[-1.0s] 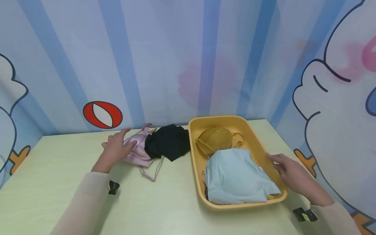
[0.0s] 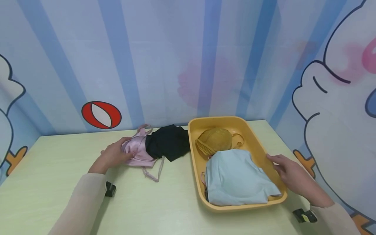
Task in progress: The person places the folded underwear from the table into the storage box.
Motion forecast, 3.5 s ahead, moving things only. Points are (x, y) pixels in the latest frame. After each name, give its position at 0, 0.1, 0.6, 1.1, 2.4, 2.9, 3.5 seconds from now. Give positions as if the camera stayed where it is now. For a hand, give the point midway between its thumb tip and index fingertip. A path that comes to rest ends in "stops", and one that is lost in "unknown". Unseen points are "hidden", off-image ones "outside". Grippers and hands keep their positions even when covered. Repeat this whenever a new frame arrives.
pink satin bra: (137, 150) (138, 150) (135, 150) (127, 148) (105, 104) (125, 96) (168, 88)
left hand: (137, 144) (138, 144) (133, 144) (122, 141) (88, 109) (106, 102) (143, 94)

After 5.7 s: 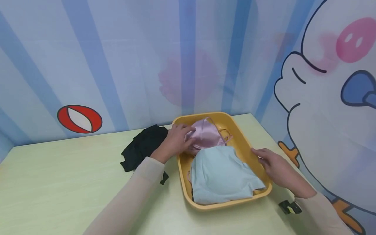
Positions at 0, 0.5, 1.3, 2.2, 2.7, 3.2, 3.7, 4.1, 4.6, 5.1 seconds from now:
folded black underwear: (145, 146) (145, 146) (145, 146) (150, 145) (153, 144) (154, 144) (147, 135) (142, 121) (159, 120) (181, 122)
left hand: (194, 133) (184, 129) (145, 136) (153, 141) (157, 139) (158, 136) (150, 128) (144, 118) (160, 118) (177, 119)

